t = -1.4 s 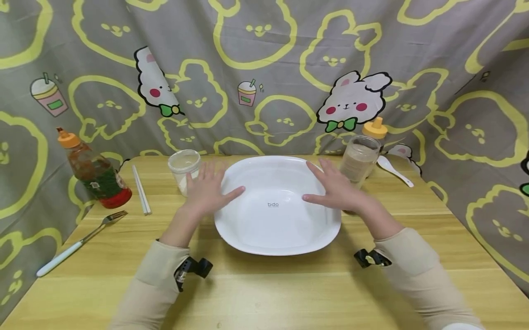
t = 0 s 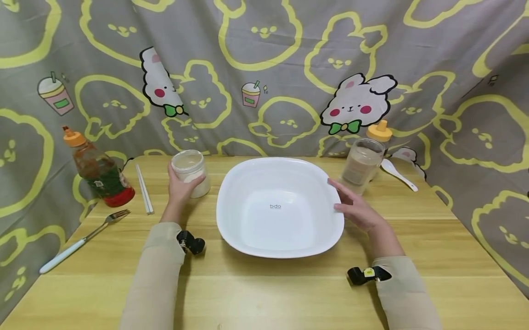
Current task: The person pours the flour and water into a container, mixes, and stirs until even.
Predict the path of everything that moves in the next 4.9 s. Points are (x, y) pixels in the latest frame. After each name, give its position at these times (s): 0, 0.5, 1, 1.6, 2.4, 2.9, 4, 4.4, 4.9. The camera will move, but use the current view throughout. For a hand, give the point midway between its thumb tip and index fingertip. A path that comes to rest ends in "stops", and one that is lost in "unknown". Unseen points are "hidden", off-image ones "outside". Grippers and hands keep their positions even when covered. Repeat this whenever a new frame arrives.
clear jar of flour: (191, 173) (191, 174) (193, 161) (218, 155) (237, 159) (246, 162) (255, 161) (254, 163) (241, 150)
left hand: (186, 167) (188, 169) (192, 158) (214, 157) (236, 160) (247, 163) (261, 160) (256, 165) (236, 151)

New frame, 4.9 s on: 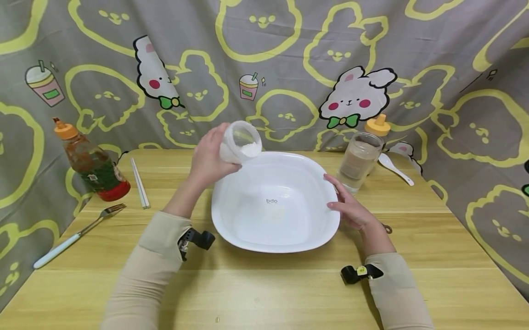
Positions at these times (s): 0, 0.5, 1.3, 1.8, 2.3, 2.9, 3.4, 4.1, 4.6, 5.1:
clear jar of flour: (239, 145) (199, 148) (180, 168) stops
left hand: (234, 146) (197, 140) (176, 162) (175, 166) (157, 156) (211, 175) (221, 190) stops
right hand: (327, 189) (327, 189) (328, 189) (328, 189) (328, 189) (328, 190) (328, 189) (366, 170) (363, 161) (360, 159)

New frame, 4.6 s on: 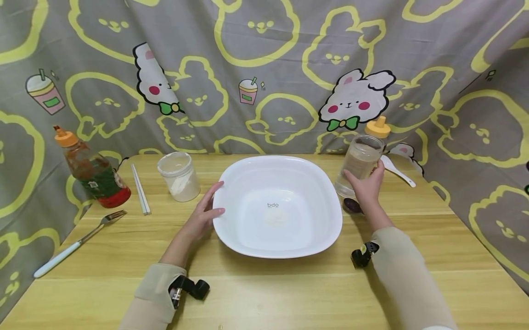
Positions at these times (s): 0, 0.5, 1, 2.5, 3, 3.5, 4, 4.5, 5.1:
glass cup of water: (359, 164) (359, 164) (357, 163) (341, 164) (330, 168) (324, 167) (323, 165) (325, 164) (321, 164)
right hand: (364, 163) (361, 161) (362, 158) (343, 167) (333, 171) (329, 171) stops

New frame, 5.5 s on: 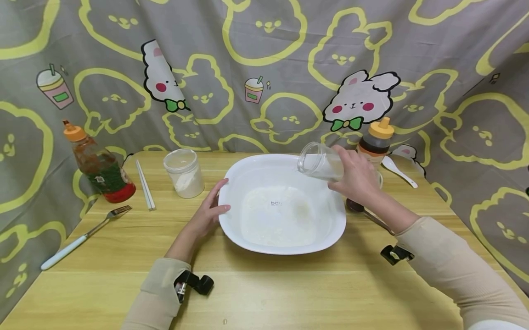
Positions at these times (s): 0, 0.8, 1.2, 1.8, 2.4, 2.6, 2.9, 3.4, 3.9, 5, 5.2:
glass cup of water: (326, 163) (329, 163) (330, 164) (329, 165) (342, 161) (354, 160) (361, 155) (355, 160) (357, 162) stops
right hand: (332, 167) (336, 167) (337, 168) (337, 168) (344, 163) (355, 156) (363, 149) (356, 154) (359, 158) (394, 207) (396, 218)

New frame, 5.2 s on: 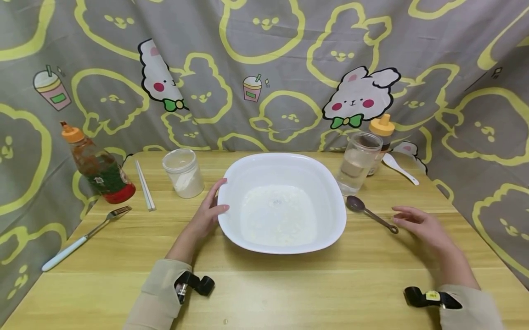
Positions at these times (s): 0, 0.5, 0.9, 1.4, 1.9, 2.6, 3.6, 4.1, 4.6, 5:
brown long-handled spoon: (369, 213) (369, 212) (370, 212) (368, 211) (370, 208) (383, 191) (294, 183) (277, 193) (276, 205) (291, 193)
right hand: (397, 216) (390, 225) (389, 224) (388, 221) (396, 219) (409, 205) (314, 182) (295, 188) (297, 202) (310, 191)

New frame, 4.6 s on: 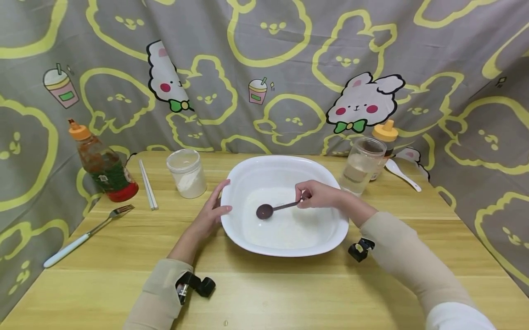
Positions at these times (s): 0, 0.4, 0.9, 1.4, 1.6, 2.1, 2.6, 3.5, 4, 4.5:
brown long-handled spoon: (282, 206) (298, 194) (288, 210) (291, 198) (278, 209) (311, 217) (291, 195) (291, 198) (285, 222) (298, 195)
right hand: (300, 204) (313, 194) (308, 206) (307, 199) (297, 208) (329, 208) (308, 197) (309, 198) (307, 216) (315, 196)

